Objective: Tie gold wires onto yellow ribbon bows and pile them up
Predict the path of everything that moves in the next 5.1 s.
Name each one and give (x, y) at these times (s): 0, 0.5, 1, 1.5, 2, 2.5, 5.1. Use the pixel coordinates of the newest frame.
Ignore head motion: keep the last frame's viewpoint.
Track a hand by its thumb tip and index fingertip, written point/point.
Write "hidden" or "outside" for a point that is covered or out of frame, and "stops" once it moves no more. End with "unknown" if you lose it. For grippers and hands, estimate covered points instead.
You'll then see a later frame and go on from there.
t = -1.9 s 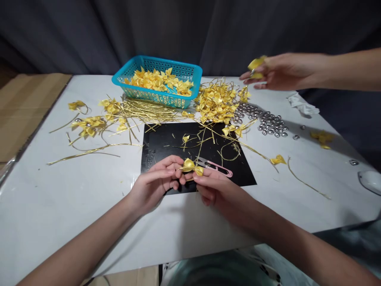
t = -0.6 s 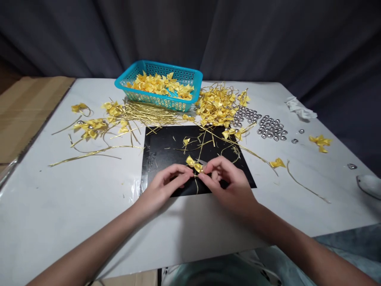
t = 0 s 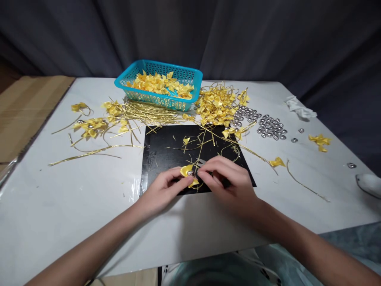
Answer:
left hand: (194, 177)/(196, 183) (197, 181)/(198, 187) (189, 180)/(189, 191) (187, 177)/(186, 184) (193, 186)/(191, 194) (185, 171)/(185, 174) unknown
right hand: (201, 177)/(199, 176) (193, 176)/(195, 177) (194, 172)/(198, 179) (197, 182)/(191, 174) (192, 179)/(189, 179) (199, 163)/(199, 167) unknown

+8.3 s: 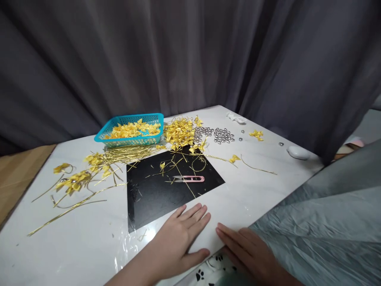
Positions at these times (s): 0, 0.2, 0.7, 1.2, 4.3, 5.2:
yellow ribbon bow: hidden hidden hidden hidden (214, 162) (187, 164)
gold wire: hidden hidden hidden hidden (221, 159) (195, 157)
left hand: (207, 253)/(213, 215) (207, 249)/(212, 217) (204, 246)/(207, 205) (210, 248)/(216, 228) (209, 158)/(213, 163) (186, 160)/(191, 159)
right hand: (230, 243)/(217, 234) (231, 243)/(220, 230) (223, 248)/(212, 229) unknown

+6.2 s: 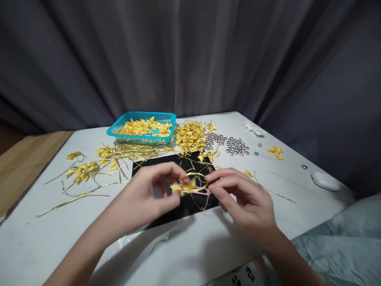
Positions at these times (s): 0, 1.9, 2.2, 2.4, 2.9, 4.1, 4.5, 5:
yellow ribbon bow: (184, 188) (134, 175) stops
yellow ribbon bow: hidden (212, 209) (206, 210) (206, 211) (177, 199) (164, 197) (164, 198) (165, 204)
gold wire: (202, 180) (180, 208) (185, 211) (185, 211) hidden hidden hidden hidden
gold wire: hidden (212, 224) (205, 224) (205, 225) (193, 219) (173, 205) (174, 205) (173, 214)
left hand: (178, 190)/(187, 185) (180, 208)/(182, 219) (180, 207)/(183, 218) (182, 206)/(182, 218) (175, 208)/(180, 216) (162, 196)/(156, 210) (163, 197)/(156, 210) (167, 201)/(160, 213)
right hand: (214, 188)/(212, 197) (237, 222)/(204, 209) (212, 210)/(203, 203) (217, 205)/(215, 211) (184, 190)/(189, 203) (179, 195)/(176, 197) (181, 198)/(181, 205) (175, 202)/(173, 205)

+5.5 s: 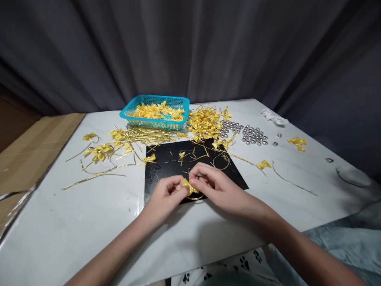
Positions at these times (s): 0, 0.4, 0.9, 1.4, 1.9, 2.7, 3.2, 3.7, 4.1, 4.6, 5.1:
yellow ribbon bow: (189, 187) (185, 181) (149, 154) (143, 150) stops
gold wire: (194, 199) (194, 195) (182, 186) (175, 181) (181, 167) (186, 168) (189, 174) (189, 177) (191, 189) (185, 197) (180, 202)
left hand: (191, 187)/(181, 196) (190, 180)/(184, 191) (180, 183)/(182, 178) (170, 171)/(168, 169) (172, 168)/(176, 161) (184, 173)/(187, 177) (185, 172)/(188, 177) (180, 171)/(186, 177) (181, 171)/(186, 170) (185, 177)/(184, 178) (182, 172)/(182, 177)
right hand: (190, 180)/(191, 186) (190, 178)/(192, 180) (150, 159)/(150, 157) (173, 177)/(175, 179) (190, 161)/(190, 164) (190, 165)/(189, 168) (187, 170)/(186, 170) (189, 170)/(189, 173) (190, 174)/(185, 173) (189, 177)/(184, 177) (181, 175)/(176, 172)

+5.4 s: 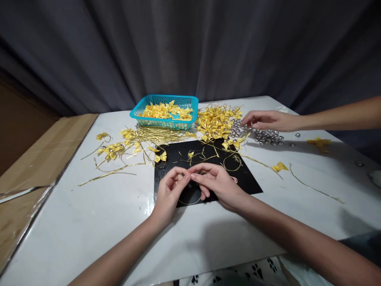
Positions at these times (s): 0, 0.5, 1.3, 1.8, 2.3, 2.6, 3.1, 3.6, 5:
right hand: (191, 175)/(187, 172) (190, 177)/(184, 171) (190, 177)/(190, 177) (192, 177)/(190, 175) (191, 175)/(194, 176) stops

